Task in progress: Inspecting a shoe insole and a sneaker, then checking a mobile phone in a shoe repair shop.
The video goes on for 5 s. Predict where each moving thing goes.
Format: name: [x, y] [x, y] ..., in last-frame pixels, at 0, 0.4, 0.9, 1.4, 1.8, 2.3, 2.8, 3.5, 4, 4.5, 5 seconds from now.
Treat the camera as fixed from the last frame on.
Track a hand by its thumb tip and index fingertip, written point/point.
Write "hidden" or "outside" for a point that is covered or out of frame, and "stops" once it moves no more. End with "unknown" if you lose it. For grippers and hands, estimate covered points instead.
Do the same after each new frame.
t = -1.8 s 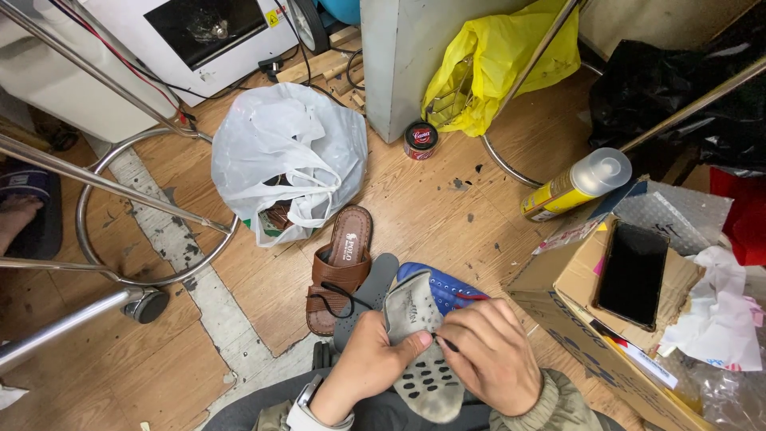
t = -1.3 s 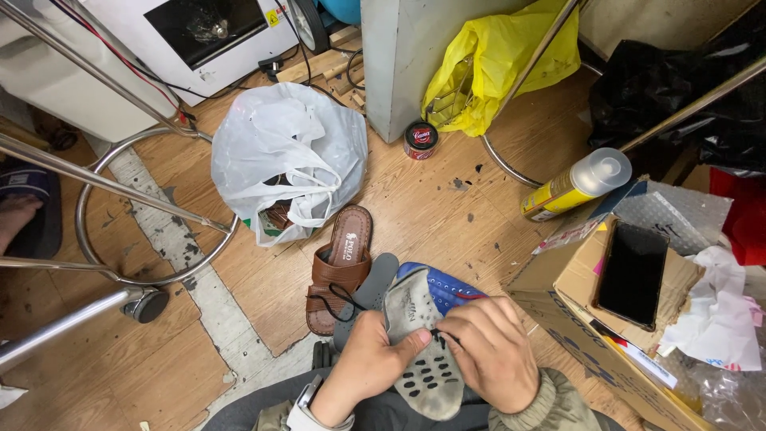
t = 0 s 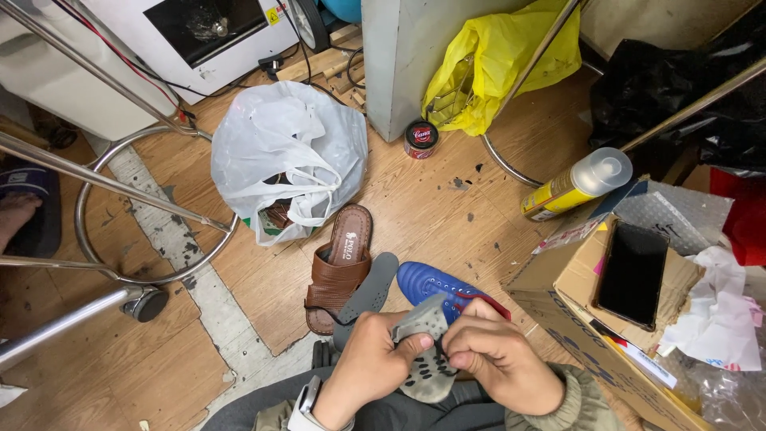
gray perforated insole: [426, 351] [425, 352] [427, 352] [422, 344] [421, 343] [424, 346] [420, 344] [419, 344] [424, 348] [416, 336] [400, 319]
black shoelace: [440, 353] [445, 347] [444, 337] [451, 346] [452, 341] [441, 338] [438, 334] [449, 348] [442, 348] [451, 332] [526, 313]
left hand: [428, 336]/[402, 349] [428, 335]/[393, 349] [425, 332]/[404, 346] [419, 325]/[395, 342] [425, 330]/[391, 349] [425, 333]/[399, 348] [426, 335]/[394, 350] [430, 337]/[396, 353] [433, 337]/[398, 354] [418, 325]/[390, 344] [397, 307]/[373, 329]
right hand: [454, 357]/[454, 368] [440, 365]/[448, 357] [453, 345]/[471, 350] [485, 366]/[491, 376] [434, 358]/[441, 333] [438, 344]/[438, 338] [439, 345]/[448, 347] [438, 354]/[451, 348] [444, 347]/[453, 353] [464, 343]/[475, 350] [670, 314]/[654, 332]

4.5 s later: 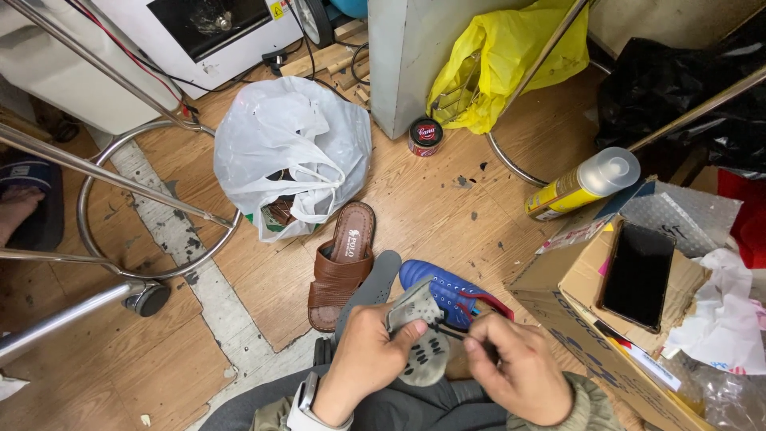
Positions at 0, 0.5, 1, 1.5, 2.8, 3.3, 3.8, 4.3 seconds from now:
gray perforated insole: [420, 335] [404, 317] [412, 324] [421, 325] [443, 293] [436, 304] [445, 310] [447, 310]
black shoelace: [455, 332] [532, 313] [455, 312] [441, 314] [451, 252] [422, 274] stops
left hand: [422, 324]/[393, 343] [401, 306]/[376, 328] [412, 314]/[386, 335] [416, 316]/[385, 338] [390, 295]/[410, 279] [442, 332]/[444, 322] [430, 328]/[428, 327] [440, 328]/[437, 319]
right hand: [468, 342]/[479, 350] [680, 316]/[663, 334] [454, 326]/[451, 306] [453, 320]/[460, 320] [460, 322]/[451, 306] [447, 341]/[447, 335] [449, 326]/[452, 330] [449, 331]/[451, 324]

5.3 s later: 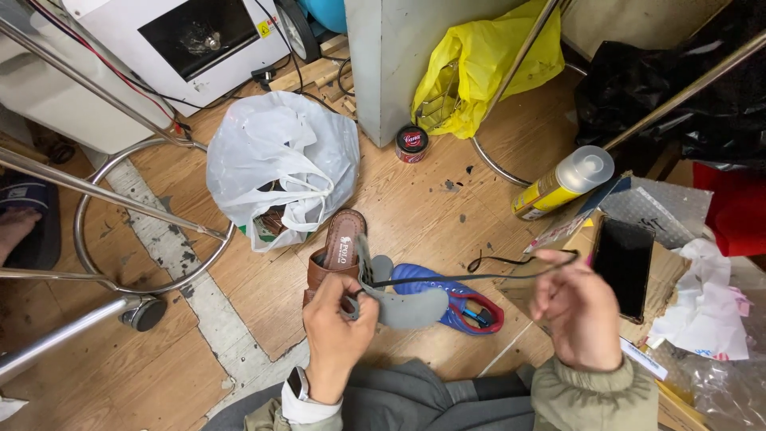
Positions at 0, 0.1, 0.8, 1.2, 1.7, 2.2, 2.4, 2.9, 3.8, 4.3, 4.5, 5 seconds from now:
gray perforated insole: [389, 302] [393, 300] [438, 321] [430, 317] [426, 327] [426, 314] [427, 317] [426, 307] [433, 324] [424, 311] [439, 308] [417, 318]
black shoelace: [479, 275] [467, 255] [461, 244] [456, 244] [453, 244] [450, 249] [453, 261] [445, 274] [438, 264] [422, 320] [419, 326] [438, 296]
left hand: [361, 297]/[360, 297] [371, 301]/[369, 302] [422, 325]/[421, 326] [412, 332]/[412, 342] [417, 320]/[411, 321] [419, 323]/[419, 325] [417, 330]/[416, 333] [428, 351]/[422, 360] [427, 331]/[417, 325] [407, 322]/[404, 333] [400, 354]/[398, 367] [421, 337]/[392, 361]
right hand: [552, 277]/[542, 285] [491, 296]/[497, 282] [437, 321]/[435, 330] [431, 329]/[444, 339] [436, 322]/[444, 335] [443, 321]/[453, 332] [444, 322]/[453, 333] [447, 314]/[454, 326] [434, 327]/[440, 334] [443, 316]/[453, 328] [449, 314]/[457, 326] [433, 330]/[441, 337]

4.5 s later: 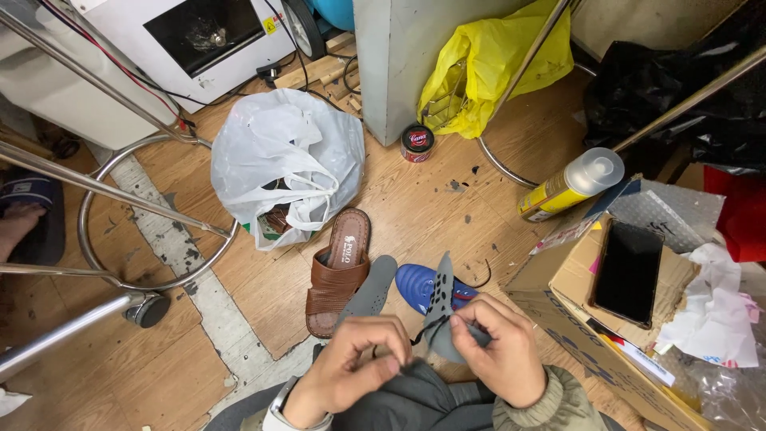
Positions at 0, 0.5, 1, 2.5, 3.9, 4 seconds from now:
gray perforated insole: [444, 311] [422, 321] [421, 311] [432, 317] [454, 331] [456, 335]
black shoelace: [425, 330] [444, 299] [400, 333] [422, 326] [354, 309] [356, 309]
left hand: [406, 359]/[403, 372] [426, 341]/[396, 365] [415, 329]/[391, 336] [438, 342]/[436, 303] [435, 371]/[452, 299] [427, 357]/[453, 305]
right hand: [454, 317]/[462, 330] [438, 333]/[446, 340] [443, 331]/[451, 336] [442, 325]/[448, 330] [467, 304]/[458, 314] [468, 303]/[461, 319]

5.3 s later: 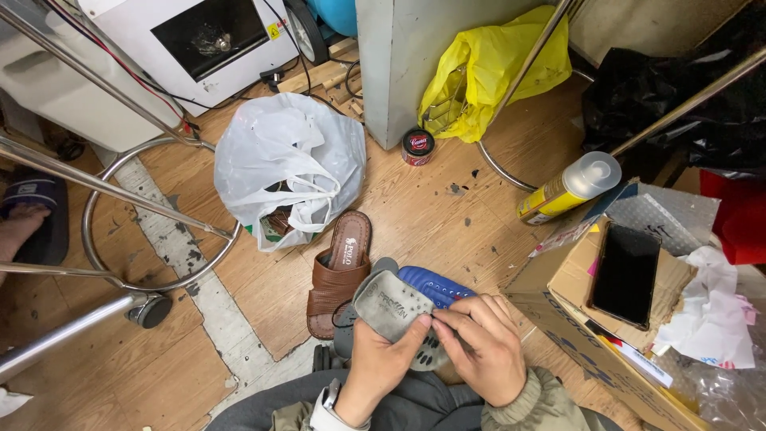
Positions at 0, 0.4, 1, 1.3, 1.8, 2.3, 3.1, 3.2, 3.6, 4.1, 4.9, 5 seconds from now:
gray perforated insole: [406, 321] [408, 325] [410, 329] [405, 324] [407, 325] [416, 333] [410, 329] [412, 329] [412, 332] [411, 328] stops
black shoelace: [434, 316] [438, 325] [344, 317] [439, 329] [438, 326] [362, 309] [364, 309] [367, 309] [372, 310] [436, 340] [435, 342] [437, 356]
left hand: [426, 317]/[423, 317] [430, 321]/[426, 318] [430, 321]/[428, 316] [426, 320]/[424, 319] [422, 317]/[419, 317] [432, 324]/[428, 323] [428, 324]/[430, 329] [431, 324]/[433, 332] [431, 325]/[426, 332] [429, 319]/[429, 327] [428, 322]/[426, 331] [427, 320]/[430, 320]
right hand: [437, 321]/[436, 313] [445, 326]/[448, 330] [443, 327]/[448, 328] [432, 336]/[438, 317] [450, 337]/[446, 334] [448, 331]/[443, 326] [441, 339]/[445, 343] [443, 335]/[445, 349] [439, 340]/[452, 358] [432, 361]/[464, 375] [433, 359]/[461, 373] [438, 383]/[470, 391]

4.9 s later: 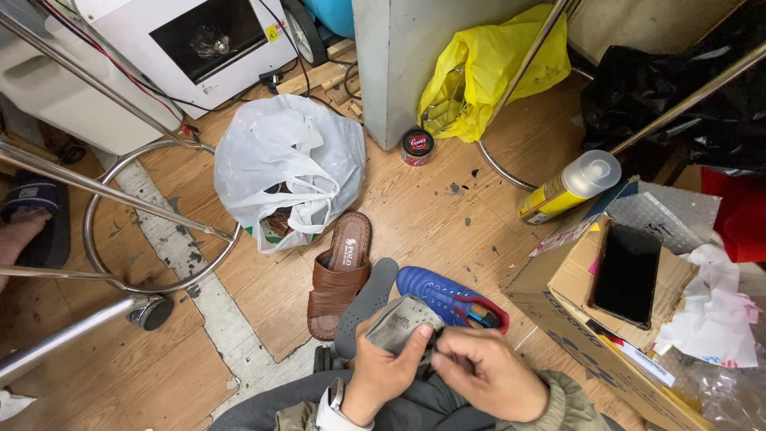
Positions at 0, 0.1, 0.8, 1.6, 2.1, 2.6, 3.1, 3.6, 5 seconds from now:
gray perforated insole: [408, 330] [406, 327] [403, 326] [401, 324] [391, 316] [397, 322] [393, 358] [394, 355] [417, 362]
black shoelace: [433, 342] [435, 357] [430, 350] [426, 353] [417, 348] [440, 349] [435, 321] [432, 351] [414, 378]
left hand: [426, 323]/[424, 332] [425, 321]/[428, 321] [421, 316]/[426, 319] [419, 318]/[420, 324] [406, 307]/[413, 312] [413, 315]/[410, 311] [410, 341]/[429, 338] [414, 326]/[415, 325] [434, 350]/[432, 340]
right hand: [432, 360]/[460, 374] [437, 383]/[469, 392] [426, 383]/[458, 394] [425, 385]/[464, 393] [421, 428]/[465, 421] [434, 330]/[440, 332] [446, 335]/[441, 332] [437, 346]/[444, 339] [452, 355]/[452, 357]

